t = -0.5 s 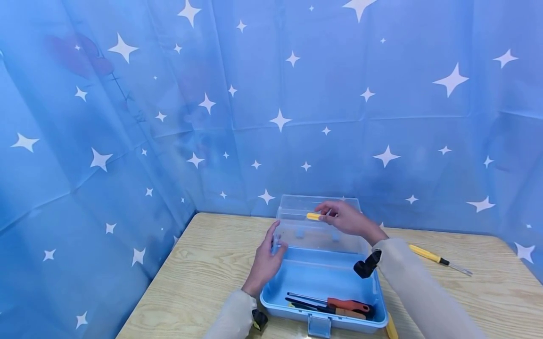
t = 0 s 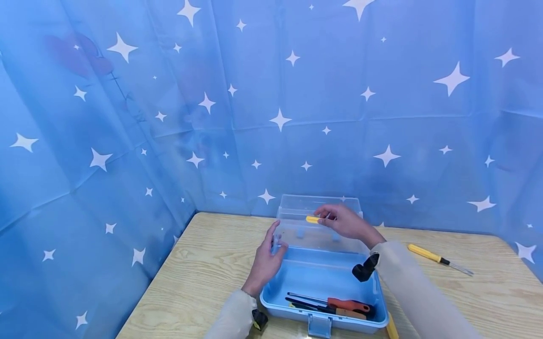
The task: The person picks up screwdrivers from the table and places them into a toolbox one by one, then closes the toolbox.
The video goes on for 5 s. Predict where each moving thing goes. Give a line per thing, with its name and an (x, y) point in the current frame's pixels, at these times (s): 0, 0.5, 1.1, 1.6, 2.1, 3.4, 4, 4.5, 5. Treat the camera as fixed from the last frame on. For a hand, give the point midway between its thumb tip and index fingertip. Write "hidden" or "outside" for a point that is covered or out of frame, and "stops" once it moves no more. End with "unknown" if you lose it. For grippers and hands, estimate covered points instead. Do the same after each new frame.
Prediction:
right hand: (322, 219) (323, 220) (323, 220) (323, 221) (323, 223) (330, 217) (342, 219) (357, 230) (381, 242)

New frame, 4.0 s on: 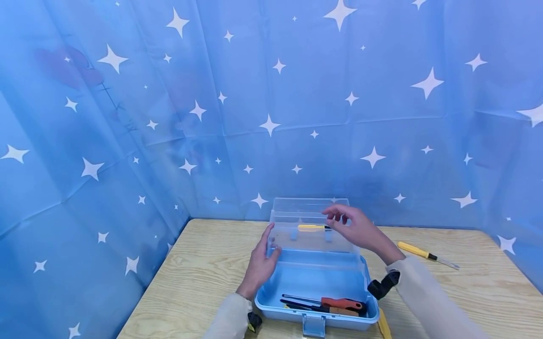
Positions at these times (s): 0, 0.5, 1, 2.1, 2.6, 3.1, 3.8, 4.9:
yellow-handled screwdriver: (386, 333) (386, 333) (386, 333) (386, 333) (388, 337) (389, 333) (391, 329) (396, 316)
right hand: (331, 219) (346, 228) (368, 239) (386, 296) (383, 305) (382, 305) (383, 301) (386, 291)

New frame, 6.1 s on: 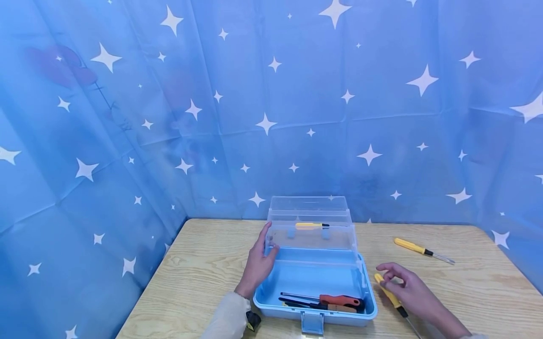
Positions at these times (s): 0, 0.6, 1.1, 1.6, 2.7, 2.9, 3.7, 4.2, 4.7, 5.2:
yellow-handled screwdriver: (395, 300) (395, 295) (398, 280) (392, 268) (375, 248) (372, 244) (356, 236) (345, 231) (334, 228) (327, 224)
right hand: (386, 276) (387, 272) (388, 258) (382, 247) (368, 232) (365, 231) (351, 227) (341, 222) (332, 220) (324, 217)

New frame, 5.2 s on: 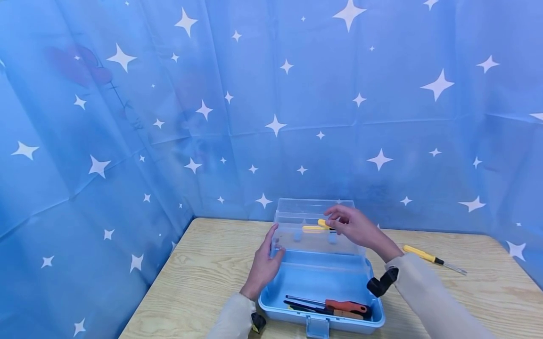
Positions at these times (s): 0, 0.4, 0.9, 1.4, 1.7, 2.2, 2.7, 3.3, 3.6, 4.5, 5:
yellow-handled screwdriver: (335, 228) (331, 227) (328, 224) (325, 221) (324, 221) (322, 220) (319, 221) (318, 223) stops
right hand: (332, 221) (328, 220) (325, 219) (322, 217) (320, 217) (317, 217) (315, 219) (314, 221) stops

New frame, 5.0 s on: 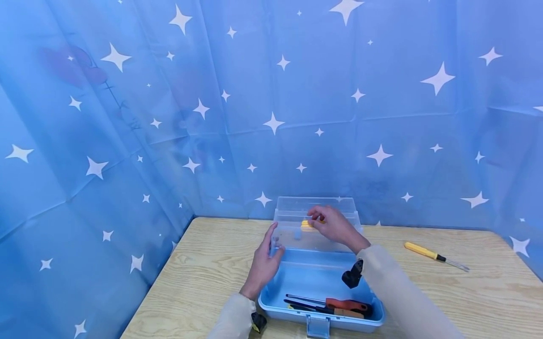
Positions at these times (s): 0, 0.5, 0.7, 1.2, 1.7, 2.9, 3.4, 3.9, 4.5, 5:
right hand: (314, 222) (316, 220) (318, 219) (327, 217) (346, 214) (410, 226) (420, 237) (427, 246) (425, 249) (424, 250)

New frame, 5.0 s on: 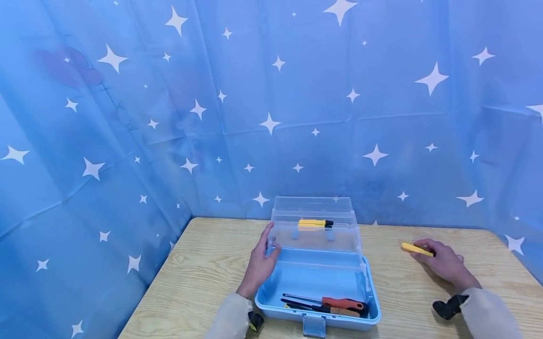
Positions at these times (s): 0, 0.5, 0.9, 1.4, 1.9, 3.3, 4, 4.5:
yellow-handled screwdriver: (427, 252) (426, 252) (426, 251) (424, 249) (419, 243) (392, 224) (379, 219) (367, 217)
right hand: (420, 249) (422, 248) (424, 248) (423, 245) (416, 239) (391, 221) (379, 217) (366, 215)

